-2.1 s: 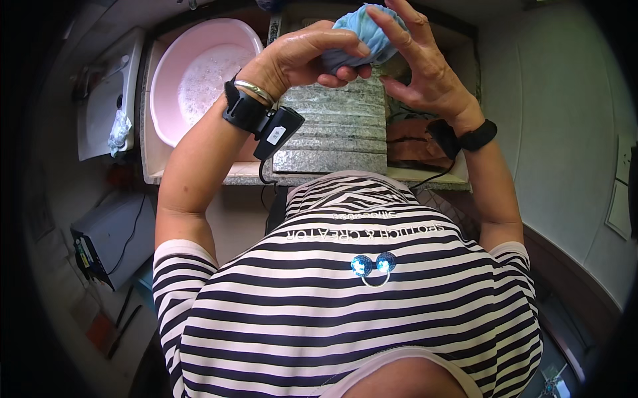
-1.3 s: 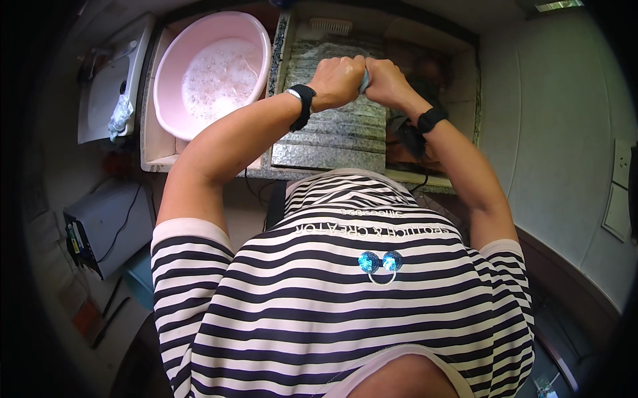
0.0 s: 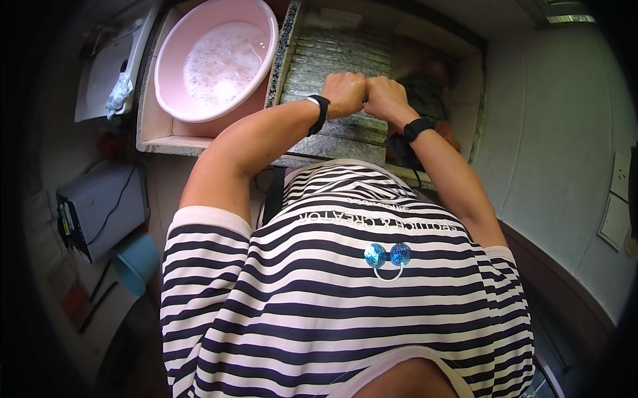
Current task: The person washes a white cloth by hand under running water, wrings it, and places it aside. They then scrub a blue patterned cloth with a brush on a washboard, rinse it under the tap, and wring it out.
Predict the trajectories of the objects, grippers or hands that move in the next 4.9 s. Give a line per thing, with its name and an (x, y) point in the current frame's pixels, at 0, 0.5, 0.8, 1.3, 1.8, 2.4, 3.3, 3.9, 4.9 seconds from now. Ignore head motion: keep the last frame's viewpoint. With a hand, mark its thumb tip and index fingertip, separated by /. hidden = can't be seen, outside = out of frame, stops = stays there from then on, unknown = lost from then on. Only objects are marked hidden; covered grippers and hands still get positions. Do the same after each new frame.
light blue patterned cloth: (366, 94) (362, 86) (379, 72) (401, 76) (408, 64) (411, 56) (413, 27) (405, 30) (419, 36)
left hand: (359, 98)/(357, 87) (357, 105)/(349, 81) (374, 64)/(368, 78) (338, 64)/(320, 60) (388, 68)/(375, 59) (395, 31)/(389, 21) (382, 4)/outside (405, 15)/(400, 15) (407, 21)/(407, 15)
right hand: (368, 101)/(367, 96) (366, 98)/(374, 88) (403, 84)/(404, 76) (472, 78)/(470, 71) (458, 58)/(459, 53) (461, 46)/(461, 40) (455, 21)/(459, 19) outside/(418, 6) (437, 21)/(435, 21)

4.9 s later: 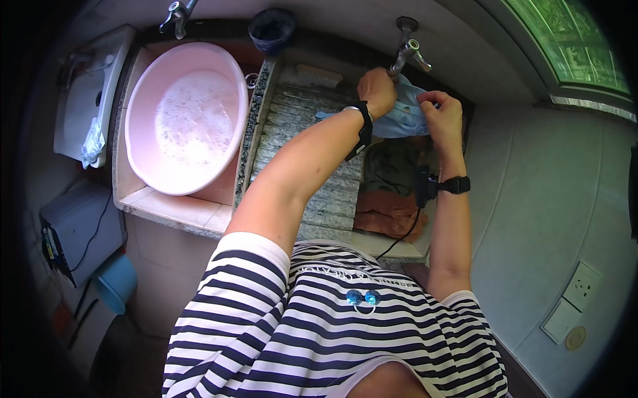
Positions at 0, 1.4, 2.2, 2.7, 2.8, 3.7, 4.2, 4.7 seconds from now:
light blue patterned cloth: (401, 111) (376, 95) (365, 97) (365, 115) (364, 114) (377, 100) (359, 122) (371, 105)
left hand: (391, 89)/(392, 79) (380, 86)/(382, 73) (362, 100)/(367, 91) (351, 107)/(350, 93) (350, 107)/(347, 81) (370, 80)/(370, 87) (365, 93)/(371, 105) (370, 103)/(360, 96)
right hand: (424, 101)/(421, 98) (388, 106)/(387, 82) (370, 80)/(368, 95) (366, 85)/(372, 94) (368, 93)/(369, 92) (378, 99)/(378, 97) (364, 91)/(365, 104) (382, 95)/(378, 87)

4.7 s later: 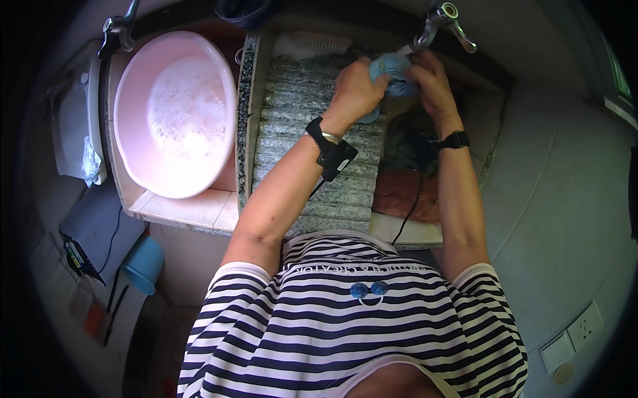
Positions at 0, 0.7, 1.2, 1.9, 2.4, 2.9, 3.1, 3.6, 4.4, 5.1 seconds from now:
light blue patterned cloth: (391, 78) (381, 83) (365, 85) (400, 77) (392, 61) (395, 66) (395, 63) (394, 100) (405, 73) (391, 59)
left hand: (389, 76)/(376, 66) (365, 57)/(363, 52) (368, 61)/(380, 61) (399, 47)/(402, 53) (409, 52)/(405, 47) (407, 68)/(400, 44) (375, 62)/(369, 52) (377, 62)/(383, 73) (403, 90)/(400, 77) (384, 49)/(390, 48)
right hand: (404, 66)/(399, 55) (399, 58)/(396, 61) (368, 70)/(372, 73) (422, 74)/(423, 79) (390, 73)/(393, 46) (403, 73)/(405, 58) (412, 69)/(415, 57) (418, 99)/(413, 81) (405, 57)/(402, 52) (451, 97)/(454, 89)

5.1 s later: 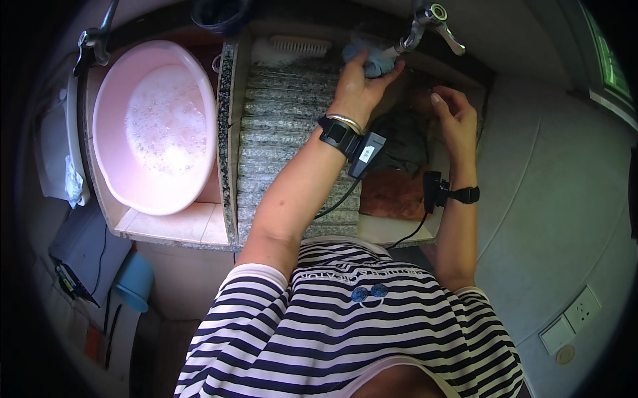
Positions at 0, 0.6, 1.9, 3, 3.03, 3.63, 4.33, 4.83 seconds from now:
light blue patterned cloth: (371, 60) (377, 59) (364, 187) (360, 167) (357, 166) (344, 184) (356, 237) (363, 241)
left hand: (364, 50)/(369, 48) (370, 46)/(375, 47) (373, 207)/(371, 201) (351, 178)/(350, 158) (347, 174)/(347, 154) (325, 198)/(319, 171) (352, 262)/(347, 250) (314, 237)/(303, 221)
right hand: (433, 95)/(435, 87) (443, 100)/(446, 93) (374, 182)/(367, 161) (360, 168)/(355, 152) (355, 168)/(350, 151) (366, 190)/(368, 182) (338, 259)/(341, 210) (378, 250)/(378, 234)

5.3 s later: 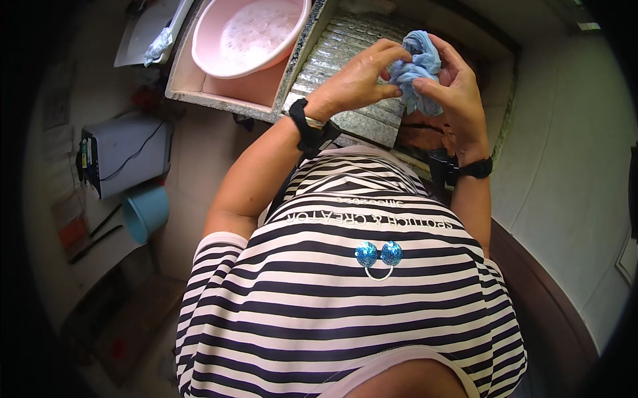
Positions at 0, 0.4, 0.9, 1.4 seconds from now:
light blue patterned cloth: (418, 72) (316, 49) (151, 39) (161, 47)
left hand: (398, 88)/(412, 64) (287, 67)/(295, 55) (131, 49)/(127, 48) (181, 48)/(167, 46)
right hand: (415, 78)/(421, 35) (445, 83)/(448, 74) (425, 103)/(428, 92) (412, 115)/(414, 104)

